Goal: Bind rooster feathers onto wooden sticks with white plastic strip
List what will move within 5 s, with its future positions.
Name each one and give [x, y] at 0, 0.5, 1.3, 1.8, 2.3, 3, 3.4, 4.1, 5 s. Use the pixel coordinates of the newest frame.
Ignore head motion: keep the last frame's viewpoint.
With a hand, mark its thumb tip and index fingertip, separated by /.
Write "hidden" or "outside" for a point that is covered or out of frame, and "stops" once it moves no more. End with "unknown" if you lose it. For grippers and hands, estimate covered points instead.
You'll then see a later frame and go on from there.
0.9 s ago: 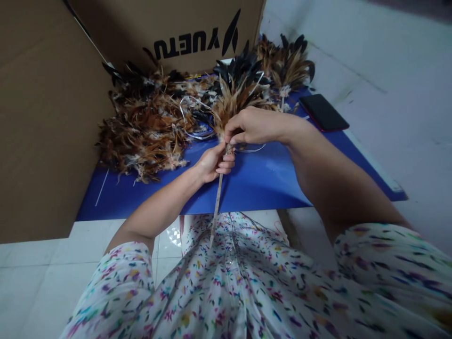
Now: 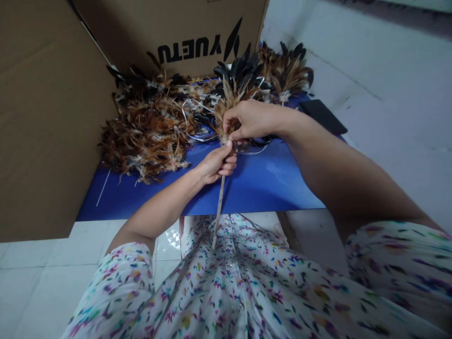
wooden stick with feather bundle: [227, 137] [227, 137] [229, 153] [227, 141] [226, 141] [225, 140] [224, 140] [224, 143] [225, 144]
fluffy golden-brown feather tuft: hidden hidden hidden hidden [163, 149] [227, 111] [221, 117] [222, 131] [223, 137]
left hand: [238, 139]/[233, 154] [239, 141]/[232, 154] [237, 150]/[233, 156] [235, 150]/[230, 153] unknown
right hand: [228, 140]/[226, 136] [223, 133]/[224, 131] [194, 147]/[189, 149] [184, 165]/[182, 165] [184, 161]/[183, 161] [226, 130]/[228, 123] [215, 129]/[224, 134] [224, 139]/[220, 138] [229, 140]/[217, 144]

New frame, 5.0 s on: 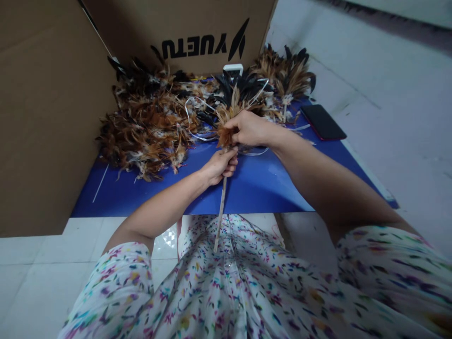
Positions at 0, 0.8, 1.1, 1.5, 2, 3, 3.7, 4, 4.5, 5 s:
wooden stick with feather bundle: [228, 144] [231, 138] [231, 134] [229, 138] [229, 138] [231, 136] [242, 131] [241, 124] [249, 124] [248, 126]
fluffy golden-brown feather tuft: [227, 137] [228, 131] [226, 128] [224, 128] [225, 128] [226, 128] hidden hidden hidden hidden
right hand: [232, 140]/[220, 143] [239, 140]/[239, 141] [227, 137]/[227, 138] [226, 135]/[226, 139] [228, 135]/[229, 140] [229, 140]/[229, 142] [223, 141]/[224, 141] [222, 129]/[225, 133] [237, 119]/[225, 133] [242, 115]/[221, 129]

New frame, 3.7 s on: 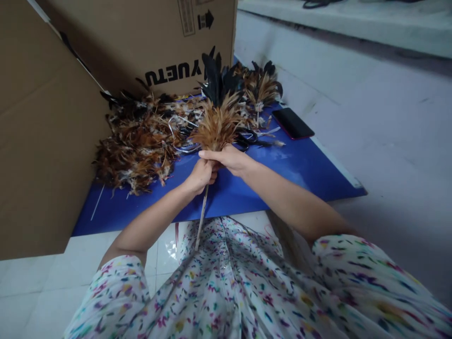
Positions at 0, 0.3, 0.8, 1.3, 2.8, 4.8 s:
right hand: [198, 154]/[201, 153] [198, 143]/[201, 146] [209, 134]/[201, 146] [212, 130]/[198, 143] [215, 127]/[204, 140] [145, 167]/[146, 166]

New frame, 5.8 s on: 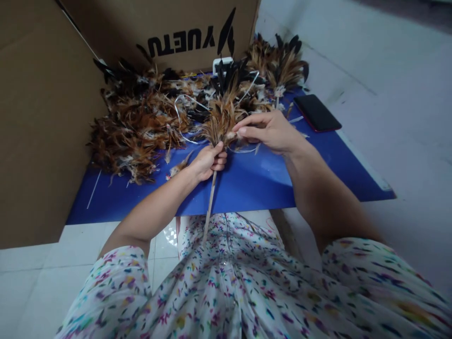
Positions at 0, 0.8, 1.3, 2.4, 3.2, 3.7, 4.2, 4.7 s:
wooden stick with feather bundle: [219, 137] [221, 138] [221, 138] [221, 136] [224, 134] [226, 134] [209, 125] [202, 124]
left hand: [225, 143]/[219, 151] [225, 145]/[221, 152] [224, 145]/[222, 152] [225, 141]/[219, 151] [238, 143]/[224, 153] [237, 146]/[222, 152] [218, 131]/[206, 141] [208, 128]/[200, 139]
right hand: [235, 132]/[232, 130] [231, 137]/[222, 146] [226, 141]/[221, 150] [239, 128]/[238, 129] [226, 138]/[228, 139] [227, 137]/[227, 138] [288, 130]/[286, 129] [278, 132]/[274, 134]

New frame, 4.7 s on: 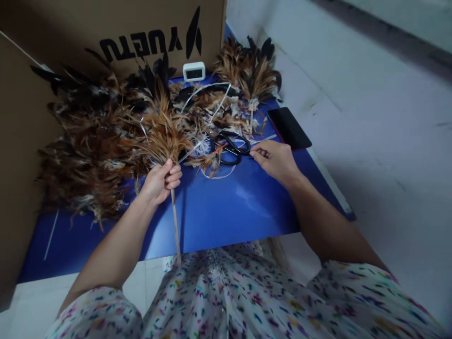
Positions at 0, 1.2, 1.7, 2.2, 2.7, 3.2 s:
wooden stick with feather bundle: [169, 154] [152, 149] [150, 148] [152, 149] [153, 148] [157, 147]
left hand: [177, 159]/[168, 170] [159, 152]/[154, 164] [158, 151]/[154, 164] [159, 151]/[156, 161] [159, 148]/[156, 160] [163, 149]/[159, 159]
right hand: [251, 153]/[249, 154] [244, 157]/[234, 157] [219, 101]/[229, 104] [217, 85]/[214, 78] [195, 140]/[194, 143] [205, 118]/[200, 117]

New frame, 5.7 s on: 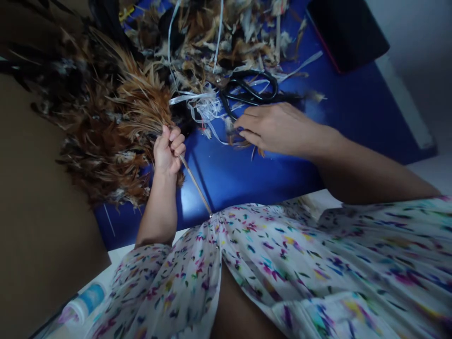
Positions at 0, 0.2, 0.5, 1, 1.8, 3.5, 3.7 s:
wooden stick with feather bundle: [165, 122] [163, 123] [163, 125] [161, 124] [158, 120] [152, 81] [155, 84]
white plastic strip: [293, 73] [293, 73] [293, 73] [244, 100] [263, 60] hidden [355, 86]
left hand: [164, 122]/[171, 130] [164, 122]/[170, 132] [165, 122]/[168, 136] [163, 125]/[166, 139] [163, 113]/[168, 135] [156, 75]/[159, 102] [160, 74]/[163, 105]

